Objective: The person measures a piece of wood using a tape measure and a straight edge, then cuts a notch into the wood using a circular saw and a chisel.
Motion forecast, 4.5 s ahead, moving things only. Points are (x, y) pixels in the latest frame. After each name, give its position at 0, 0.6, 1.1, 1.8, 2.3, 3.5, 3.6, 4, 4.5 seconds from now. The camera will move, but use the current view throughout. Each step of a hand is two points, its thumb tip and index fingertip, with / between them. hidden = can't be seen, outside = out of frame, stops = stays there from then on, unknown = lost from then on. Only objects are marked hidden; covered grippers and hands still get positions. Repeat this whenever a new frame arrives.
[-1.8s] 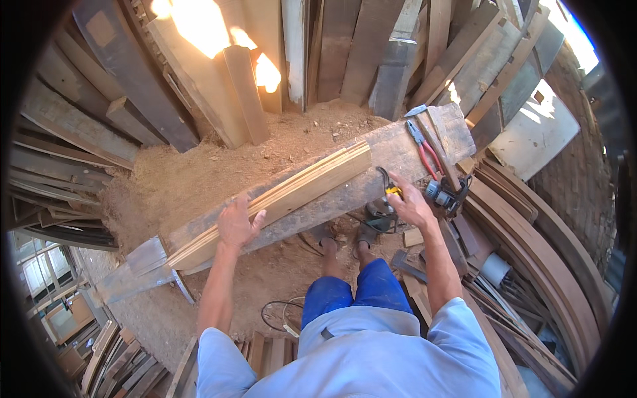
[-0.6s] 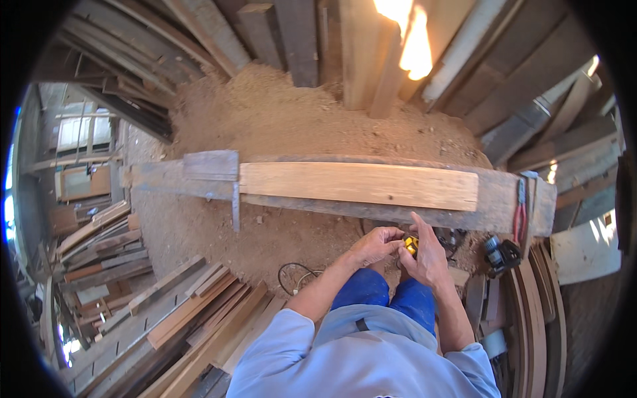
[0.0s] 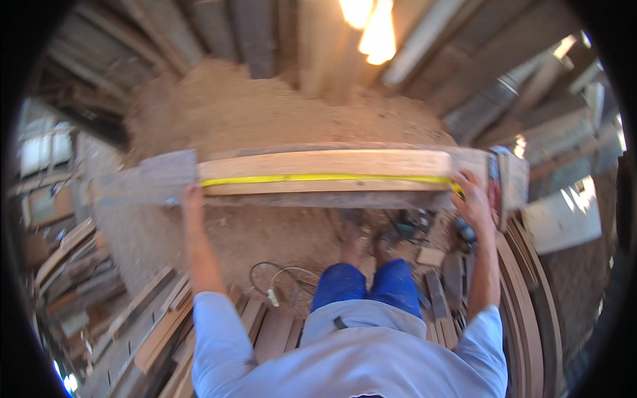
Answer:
long pale wooden plank stack: (324, 169) (324, 169) (324, 169) (324, 169) (324, 169) (342, 169) stops
yellow and black tape measure: (458, 187) (471, 183) (467, 181) (487, 207) (522, 195) stops
brown wooden straight edge guide: (169, 169) (169, 169) (169, 169) (196, 155) (189, 154) (417, 137) (425, 131) stops
left hand: (203, 182)/(203, 182) (209, 170)/(210, 172) (209, 170)/(211, 171) (208, 200)/(198, 197) (224, 204)/(215, 208) (358, 199)/(374, 165) (360, 207)/(380, 177) (357, 202)/(386, 193) (356, 203)/(382, 194)
right hand: (458, 199)/(455, 177) (468, 190)/(467, 169) (465, 191)/(465, 169) (476, 205)/(481, 188) (517, 191)/(530, 189) (405, 200)/(399, 204) (407, 195)/(400, 198) (411, 193)/(404, 193) (409, 193)/(402, 193)

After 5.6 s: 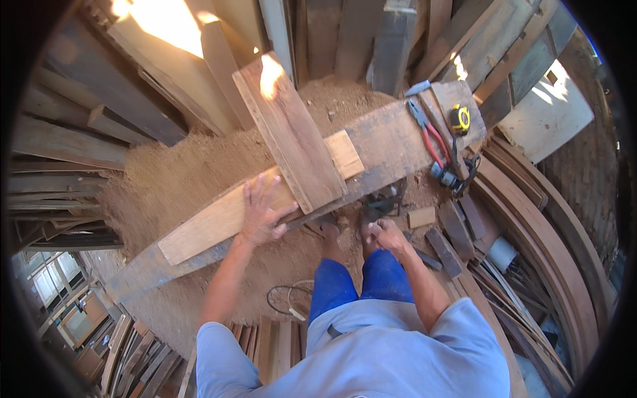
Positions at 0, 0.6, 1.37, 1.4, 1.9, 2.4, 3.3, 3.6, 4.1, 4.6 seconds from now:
teal circular saw: (383, 202) (394, 210) (407, 220) (410, 220) (412, 252) (410, 256) (364, 233) (361, 229) (339, 225) (327, 222)
left hand: (281, 226)/(295, 207) (282, 236)/(291, 224) (275, 231)/(287, 213) (275, 231)/(288, 211) (282, 223)/(295, 201) (284, 221)/(297, 199) (286, 219)/(286, 187) (288, 219)/(279, 184) (291, 219)/(280, 185) (293, 217)/(281, 186)
right hand: (367, 224)/(368, 232) (359, 218)/(362, 210) (405, 220)/(409, 209) (407, 222)/(410, 213) (416, 268)/(419, 251) (408, 277)/(413, 262) (361, 262)/(367, 244) (361, 256)/(367, 241) (339, 250)/(343, 234) (325, 249)/(325, 232)

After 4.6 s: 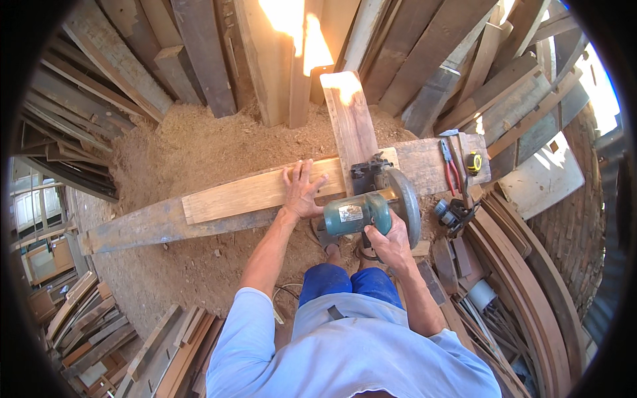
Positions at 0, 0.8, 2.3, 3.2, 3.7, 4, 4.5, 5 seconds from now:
teal circular saw: (371, 209) (423, 231) (416, 225) (416, 225) (410, 225) (397, 224) (398, 222) (379, 215)
left hand: (326, 208)/(325, 178) (320, 208)/(337, 196) (319, 210)/(335, 196) (320, 208)/(337, 196) (320, 207)/(336, 196) (321, 207)/(336, 195) (320, 210)/(322, 175) (321, 210)/(323, 176)
right hand: (368, 228)/(369, 216) (421, 248)/(426, 238) (415, 243)/(419, 233) (414, 243)/(418, 235) (408, 244)/(413, 235) (396, 240)/(401, 231) (396, 241)/(402, 230) (378, 234)/(383, 225)

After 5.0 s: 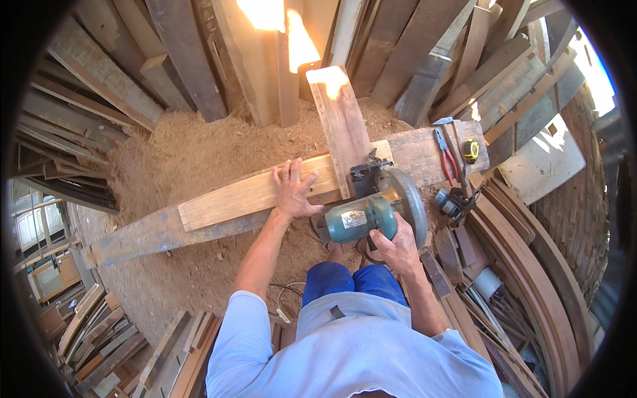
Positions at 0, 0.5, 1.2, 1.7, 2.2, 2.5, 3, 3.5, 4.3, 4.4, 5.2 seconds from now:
teal circular saw: (374, 211) (365, 204) (364, 199) (363, 193) (368, 197) (396, 228) (403, 225) (402, 223) (402, 224) (402, 223) (374, 213)
right hand: (374, 231)/(379, 221) (363, 225)/(366, 217) (361, 220)/(364, 209) (360, 211)/(363, 202) (367, 217)/(372, 202) (398, 251)/(402, 241) (403, 244)/(406, 235) (401, 243)/(404, 233) (401, 243)/(404, 233) (401, 243)/(405, 232) (373, 234)/(378, 224)

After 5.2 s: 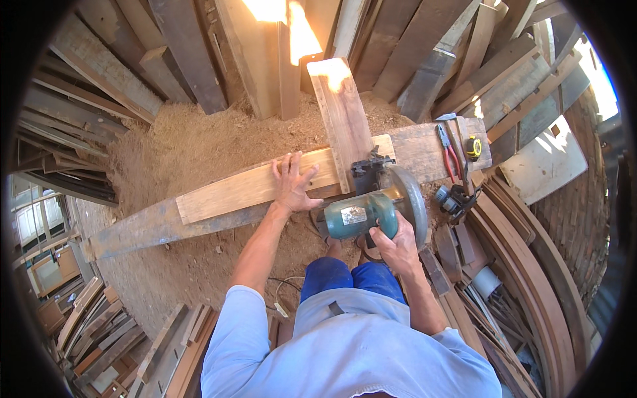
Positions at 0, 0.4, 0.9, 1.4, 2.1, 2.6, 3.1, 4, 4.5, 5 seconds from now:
teal circular saw: (374, 209) (365, 199) (363, 189) (361, 182) (402, 235) (380, 211) (363, 194) (357, 165) (357, 154) (381, 156)
right hand: (373, 230)/(378, 219) (363, 221)/(363, 209) (360, 209)/(361, 198) (358, 203)/(361, 191) (398, 259)/(402, 247) (378, 233)/(383, 224) (361, 216)/(363, 204) (353, 180)/(356, 172) (351, 165)/(355, 158) (376, 172)/(384, 157)

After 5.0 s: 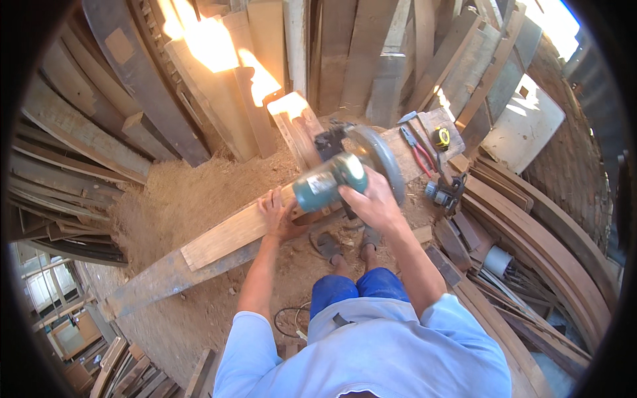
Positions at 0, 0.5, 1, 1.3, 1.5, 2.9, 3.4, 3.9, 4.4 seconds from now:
brown wooden straight edge guide: (309, 149) (309, 149) (309, 149) (309, 149) (309, 149) (309, 149) (250, 211) (152, 282) (150, 286)
teal circular saw: (346, 174) (429, 246) (417, 232) (412, 225) hidden (367, 225) stops
left hand: (305, 229)/(298, 197) (285, 233)/(293, 206) (282, 233)/(287, 207) (285, 232)/(287, 207) (294, 230)/(291, 204) (301, 231)/(303, 206) (274, 225)/(272, 212) (191, 294)/(187, 299) (203, 280)/(184, 279)
right hand: (342, 190)/(350, 173) (427, 253)/(430, 248) (407, 235)/(410, 231) (399, 223)/(401, 220) (388, 222)/(392, 219) (401, 172)/(400, 158) (228, 226)/(224, 215) (323, 193)/(328, 181) (350, 217)/(357, 205)

